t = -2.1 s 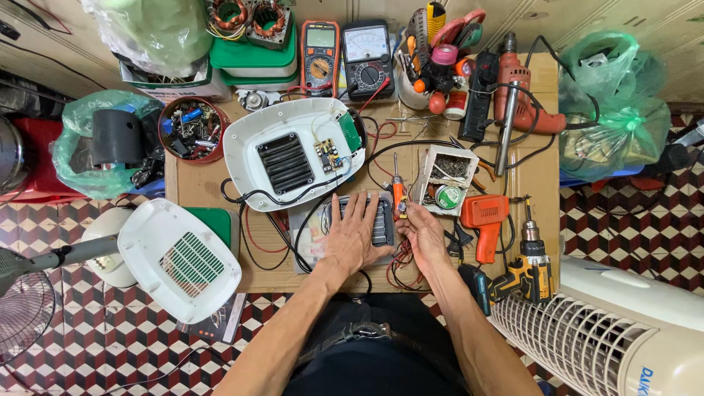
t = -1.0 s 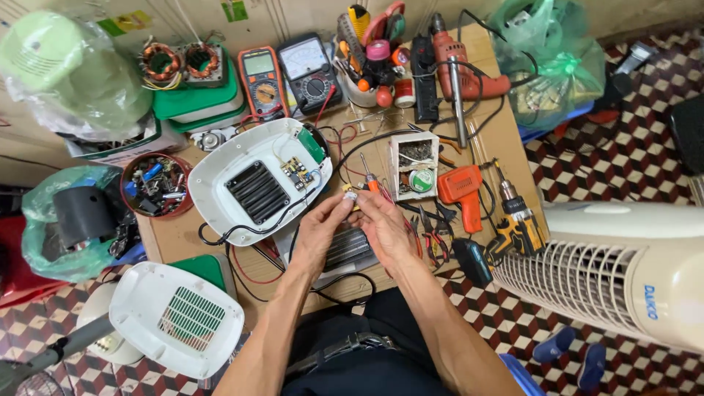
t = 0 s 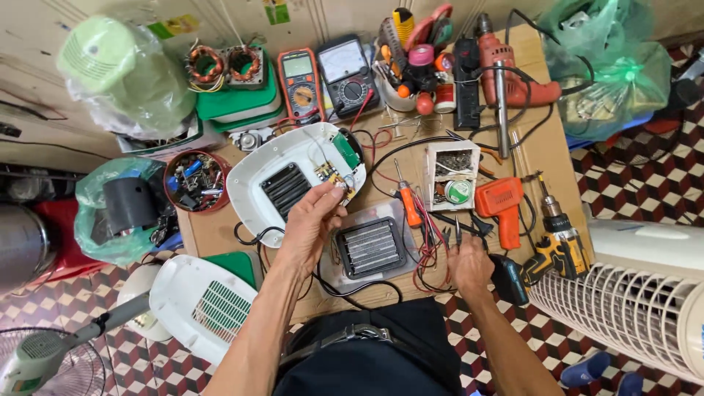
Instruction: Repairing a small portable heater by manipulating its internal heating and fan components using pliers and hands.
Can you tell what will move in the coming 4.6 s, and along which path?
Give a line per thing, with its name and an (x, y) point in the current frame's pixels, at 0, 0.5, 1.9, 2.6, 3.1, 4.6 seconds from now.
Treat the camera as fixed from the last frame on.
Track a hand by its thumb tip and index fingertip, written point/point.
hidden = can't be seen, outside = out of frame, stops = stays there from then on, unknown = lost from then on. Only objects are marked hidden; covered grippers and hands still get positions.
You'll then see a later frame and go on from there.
small circuit board with knob: (342, 186) (323, 203) (305, 231) (304, 228) (310, 230) (310, 229)
red-handled needle-nose pliers: (455, 234) (430, 276) (314, 291) stops
left hand: (336, 194)/(338, 188) (319, 211)/(325, 202) (293, 238)/(317, 224) (294, 242)/(321, 225) (300, 242)/(326, 224) (303, 242)/(324, 229)
right hand: (454, 248)/(463, 239) (421, 282)/(413, 259) (320, 293)/(317, 299) (328, 297)/(320, 308) (335, 298)/(330, 315) (335, 293)/(327, 316)

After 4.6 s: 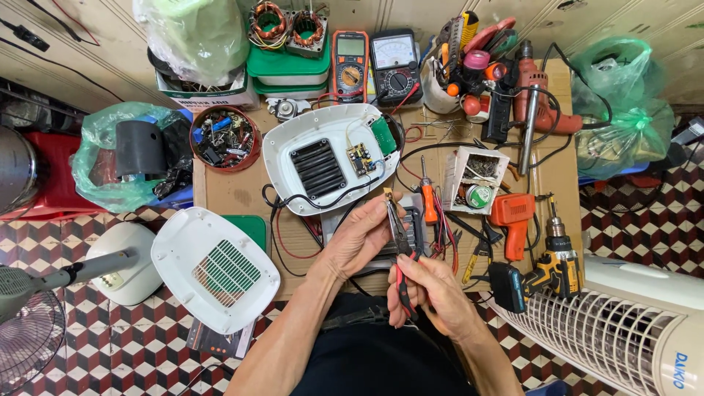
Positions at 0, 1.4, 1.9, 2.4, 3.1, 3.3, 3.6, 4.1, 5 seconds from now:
red-handled needle-nose pliers: (403, 249) (397, 252) (394, 252) (393, 251) (389, 253) (391, 252) stops
right hand: (407, 257)/(393, 278) (402, 259)/(387, 279) (398, 257)/(384, 277) (397, 258)/(380, 277) (394, 259)/(375, 277) (394, 260)/(380, 279) stops

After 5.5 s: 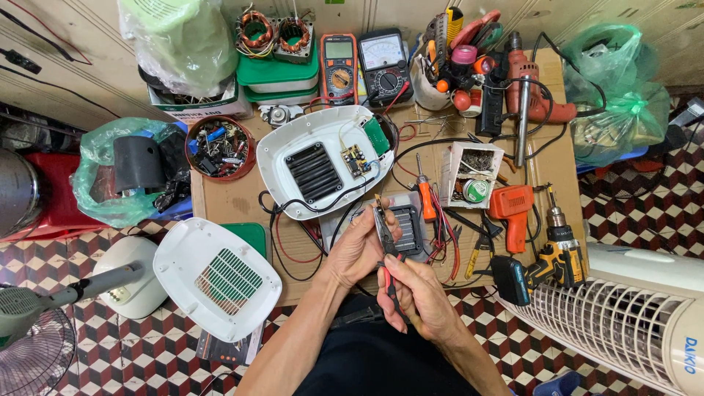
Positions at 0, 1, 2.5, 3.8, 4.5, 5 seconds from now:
small circuit board with knob: (377, 202) (371, 199) (374, 196) (399, 199) (388, 221) (360, 222)
red-handled needle-nose pliers: (389, 254) (386, 255) (385, 247) (443, 231) (423, 216) (392, 226)
left hand: (366, 207)/(388, 203) (358, 196)/(385, 188) (364, 200)/(383, 196) (403, 217)/(395, 183) (381, 234)/(357, 187) (346, 223)/(360, 220)
right hand: (396, 257)/(384, 281) (387, 266)/(367, 273) (391, 253)/(371, 268) (432, 242)/(413, 245) (399, 227)/(399, 223) (373, 235)/(372, 230)

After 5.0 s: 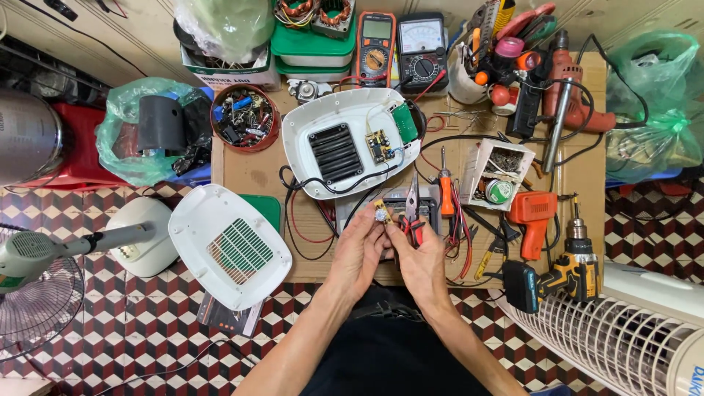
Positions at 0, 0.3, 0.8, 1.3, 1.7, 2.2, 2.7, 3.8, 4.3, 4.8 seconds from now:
red-handled needle-nose pliers: (412, 220) (405, 221) (386, 255) (385, 258) (386, 258) stops
left hand: (367, 211)/(380, 209) (368, 213)/(380, 201) (362, 214)/(378, 196) stops
right hand: (392, 226)/(392, 221) (390, 224)/(394, 216) (385, 265)/(370, 276) (385, 261)/(373, 276) (388, 261)/(385, 288) (387, 259)/(373, 276) (393, 256)/(385, 283) (399, 255)/(385, 283) (384, 255)/(366, 273) (390, 258)/(376, 281)

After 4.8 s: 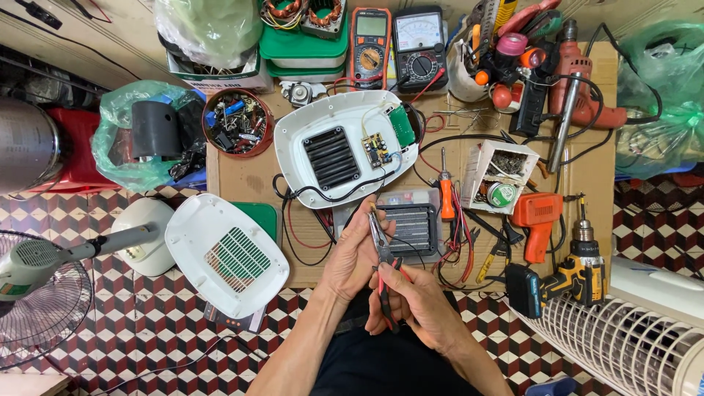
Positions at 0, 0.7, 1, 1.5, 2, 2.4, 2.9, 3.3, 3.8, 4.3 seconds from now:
right hand: (389, 265)/(375, 287) (391, 267)/(383, 290) (394, 268)/(388, 290) (387, 278)/(369, 288) (387, 263)/(369, 275) (387, 257)/(372, 273) (387, 265)/(379, 284) (387, 267)/(372, 280) (390, 263)/(373, 273) (391, 263)/(385, 281)

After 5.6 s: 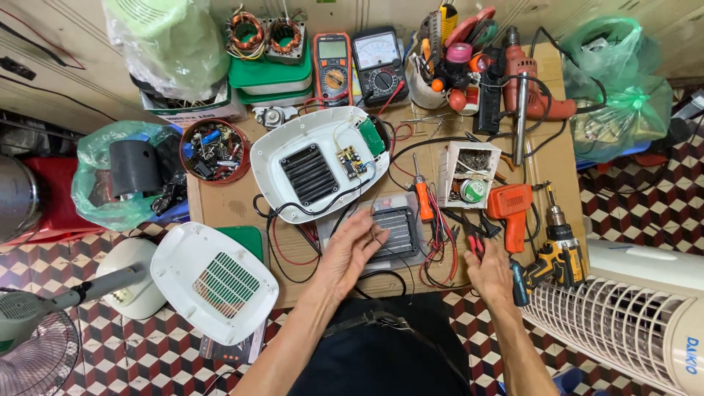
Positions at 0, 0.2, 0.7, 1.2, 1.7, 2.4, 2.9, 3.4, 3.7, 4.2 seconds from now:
small circuit board with knob: (372, 229) (392, 233) (406, 237) (416, 218) (412, 221) (416, 215) (418, 218) (417, 225) (407, 229) (407, 227)
black-framed heating element grille: (389, 233) (389, 233) (389, 233) (389, 233) (377, 239) (390, 244) (403, 229) (403, 231) (396, 239) (383, 243)
left hand: (366, 222)/(372, 212) (381, 225)/(389, 216) (402, 237)/(409, 228) (350, 262)/(342, 252) (366, 249)/(362, 244) (389, 262)/(380, 223) (399, 268)/(395, 202) (393, 267)/(400, 200) (387, 271)/(388, 202) (391, 273)/(384, 205)
right hand: (468, 251)/(488, 239) (448, 243)/(443, 236) (415, 238)/(411, 233) (423, 217)/(422, 213) (420, 218)/(416, 219) (423, 213)/(419, 212) (426, 218)/(422, 216) (420, 225)/(419, 221) (417, 236)/(417, 227) (408, 234)/(414, 226)

